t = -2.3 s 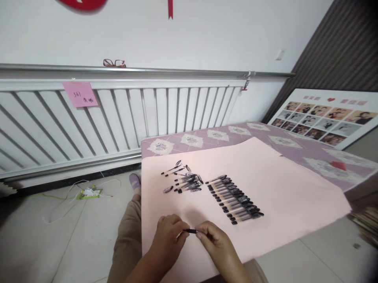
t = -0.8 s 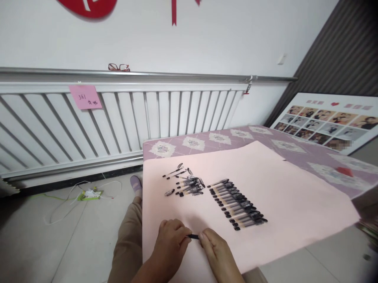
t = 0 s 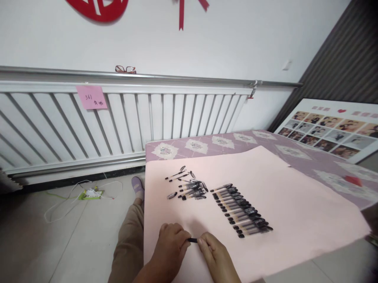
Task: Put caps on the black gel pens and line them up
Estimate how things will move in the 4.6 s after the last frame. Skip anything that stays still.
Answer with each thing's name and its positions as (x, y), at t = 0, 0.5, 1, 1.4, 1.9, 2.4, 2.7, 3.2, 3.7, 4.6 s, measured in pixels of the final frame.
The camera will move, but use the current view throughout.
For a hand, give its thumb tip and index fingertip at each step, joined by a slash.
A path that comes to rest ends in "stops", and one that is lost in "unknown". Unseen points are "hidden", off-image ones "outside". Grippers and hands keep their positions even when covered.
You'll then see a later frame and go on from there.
black gel pen: (187, 240) (158, 219) (150, 216) (156, 218) (175, 233) (182, 237) (185, 237) (189, 236) (204, 239) (214, 240)
clear pen cap with black clip: (172, 196) (172, 196) (168, 195) (182, 214) (199, 232) (198, 237) (197, 237) (198, 234) (212, 235) (224, 238)
left hand: (186, 240)/(191, 240) (158, 219)/(163, 217) (150, 218)/(154, 216) (154, 220)/(160, 217) (173, 234)/(180, 232) (179, 239)/(186, 231) (181, 239)/(188, 235) (184, 238)/(188, 236) (195, 242)/(204, 238) (206, 240)/(211, 244)
right hand: (198, 237)/(202, 251) (182, 207)/(179, 203) (171, 194)/(167, 196) (177, 209)/(175, 209) (194, 232)/(194, 229) (193, 238)/(192, 234) (191, 238)/(189, 235) (191, 239)/(192, 231) (204, 235)/(204, 233) (226, 237)/(221, 233)

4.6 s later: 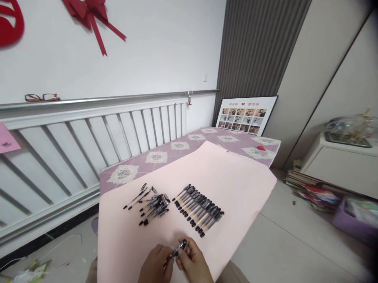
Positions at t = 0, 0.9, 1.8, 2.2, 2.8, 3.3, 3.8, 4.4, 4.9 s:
black gel pen: (173, 254) (180, 195) (184, 187) stops
clear pen cap with black clip: (181, 246) (187, 187) (188, 184) stops
left hand: (167, 258)/(173, 259) (172, 203)/(174, 204) (184, 188)/(182, 186) (186, 189)/(184, 187) (186, 189)/(183, 186) (191, 196)/(184, 186) (194, 199)/(184, 189) (191, 198)/(182, 189) (189, 197)/(181, 189)
right hand: (178, 245)/(178, 242) (211, 192)/(209, 191) (222, 187)/(221, 187) (220, 187)/(219, 188) (219, 188)/(217, 188) (212, 193)/(209, 189) (211, 196)/(207, 192) (208, 197)/(204, 193) (208, 196)/(204, 192)

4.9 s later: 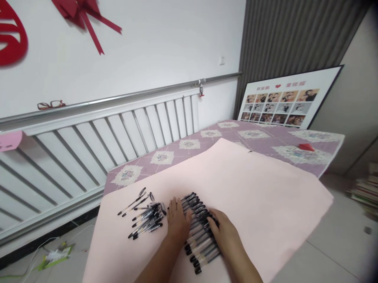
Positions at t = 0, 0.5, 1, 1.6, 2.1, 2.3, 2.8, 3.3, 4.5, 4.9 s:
black gel pen: hidden hidden hidden (148, 229) (149, 232) (151, 232) (149, 234) hidden (142, 240) (142, 240)
clear pen cap with black clip: hidden hidden (157, 227) (157, 227) (157, 231) (157, 232) (155, 239) stops
small silver pen tip: hidden hidden hidden hidden hidden hidden hidden hidden (177, 230) (184, 227)
left hand: (188, 211)/(179, 200) (154, 218)/(157, 216) (150, 232)/(153, 230) (149, 231)/(151, 229) (149, 234)/(152, 231) (153, 235)/(154, 234) (152, 239)/(153, 239) (158, 214)/(161, 215) (177, 229)/(175, 229) (156, 227)/(157, 225)
right hand: (210, 216)/(206, 209) (209, 213)/(206, 207) (192, 219)/(190, 215) (195, 219)/(192, 215) (193, 219)/(191, 215) (193, 219)/(191, 215) (193, 219)/(190, 215) (194, 218)/(191, 215) (178, 231)/(174, 231) (183, 228)/(181, 230)

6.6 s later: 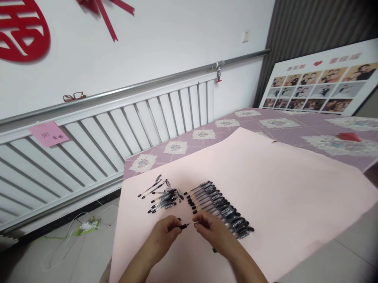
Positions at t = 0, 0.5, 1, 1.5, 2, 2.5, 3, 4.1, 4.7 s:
left hand: (179, 230)/(181, 229) (182, 232)/(185, 232) (181, 230)/(184, 230) (183, 230)/(185, 230) (184, 229)/(187, 228) (184, 229)/(189, 229) (184, 229)/(188, 229) (185, 227)/(189, 222) (181, 225)/(185, 225)
right hand: (196, 224)/(194, 223) (197, 228)/(192, 228) (200, 224)/(196, 223) (197, 228)/(193, 227) (197, 226)/(193, 226) (195, 221)/(199, 233) stops

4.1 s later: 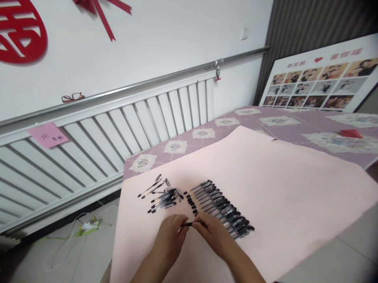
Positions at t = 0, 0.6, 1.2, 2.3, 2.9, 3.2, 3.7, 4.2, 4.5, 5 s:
black gel pen: (182, 225) (183, 224) (168, 214) (185, 220) (186, 223) (187, 223) (186, 224) (188, 223) (187, 212) (202, 187)
clear pen cap with black clip: hidden hidden (174, 221) (187, 224) (205, 207) (202, 210) (194, 217) (196, 218) (194, 208) (208, 184)
small silver pen tip: (193, 224) (195, 223) (176, 206) (193, 208) (194, 216) (195, 216) hidden hidden hidden hidden
left hand: (184, 226)/(188, 222) (181, 225)/(185, 225) (166, 218)/(169, 221) (190, 225)/(189, 227) (183, 225)/(187, 229) (184, 226)/(187, 227) (185, 226)/(190, 226) (188, 227)/(194, 225) (191, 212)/(193, 212) (206, 189)/(206, 189)
right hand: (194, 222)/(196, 228) (195, 219)/(198, 230) (193, 218)/(192, 225) (193, 221)/(191, 222) (206, 205)/(203, 202) (203, 209)/(200, 204) (195, 216)/(192, 214) (196, 219)/(192, 215) (211, 206)/(208, 203) (230, 201)/(227, 200)

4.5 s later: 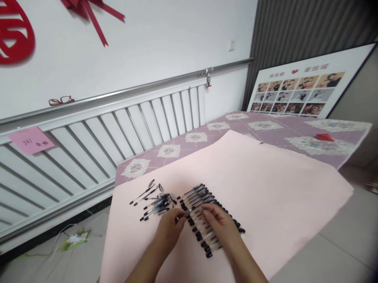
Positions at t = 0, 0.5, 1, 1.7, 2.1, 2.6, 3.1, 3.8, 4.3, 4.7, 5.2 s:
black gel pen: (180, 217) (195, 190) (195, 190) (188, 190) stops
clear pen cap with black clip: (187, 212) (200, 187) (199, 187) stops
black gel pen: hidden hidden hidden (154, 212) (154, 212) (154, 212) (153, 210) (146, 223) (147, 223) stops
clear pen cap with black clip: hidden hidden hidden (165, 213) (165, 213) (165, 213) (165, 213) (159, 227) (157, 227) (154, 240) (154, 240)
left hand: (183, 217)/(186, 217) (198, 193)/(198, 192) (197, 193)/(197, 191) (146, 236)/(149, 236) (141, 238)/(146, 238) (138, 237)/(144, 236) (135, 235)/(141, 234) (133, 233)/(139, 230) (134, 238)/(139, 225) (139, 237)/(144, 221) (140, 238)/(146, 223)
right hand: (203, 210)/(200, 207) (221, 204)/(218, 203) (221, 203)/(217, 203) (207, 213)/(207, 211) (178, 211)/(174, 213) (161, 212)/(159, 212) (160, 208)/(159, 207) (156, 215)/(154, 216) (159, 234)/(156, 232) (167, 205)/(167, 208) unknown

